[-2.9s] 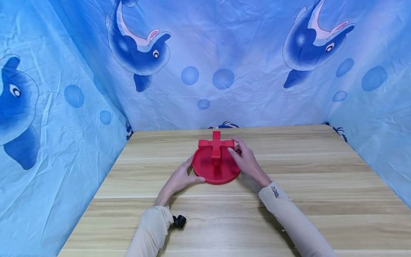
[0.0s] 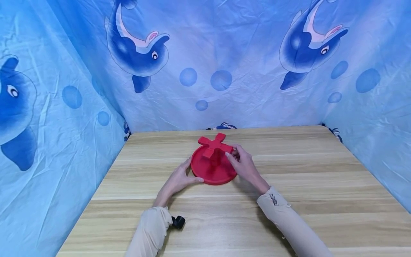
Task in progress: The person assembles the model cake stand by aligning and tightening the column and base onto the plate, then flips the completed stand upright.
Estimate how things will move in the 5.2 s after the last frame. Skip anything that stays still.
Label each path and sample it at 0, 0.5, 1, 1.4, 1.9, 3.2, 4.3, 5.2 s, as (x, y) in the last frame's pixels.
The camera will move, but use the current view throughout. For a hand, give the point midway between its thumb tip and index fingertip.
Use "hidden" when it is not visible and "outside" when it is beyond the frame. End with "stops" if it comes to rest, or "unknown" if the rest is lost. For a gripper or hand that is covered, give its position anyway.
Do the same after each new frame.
right hand: (224, 151) (223, 155) (219, 159) (226, 152) (226, 144) (226, 151) (226, 152) (234, 154)

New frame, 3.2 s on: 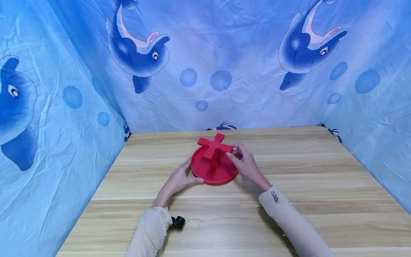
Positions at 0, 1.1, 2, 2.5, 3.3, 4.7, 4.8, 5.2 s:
red model cake stand: (215, 162) (215, 162) (215, 162) (216, 162) (215, 161) (226, 149) (226, 151) (225, 155)
left hand: (195, 169) (196, 168) (194, 168) (192, 167) (193, 166) (199, 148) stops
right hand: (225, 151) (225, 151) (234, 154) (232, 166) (231, 164) (243, 139) (243, 140) (243, 144)

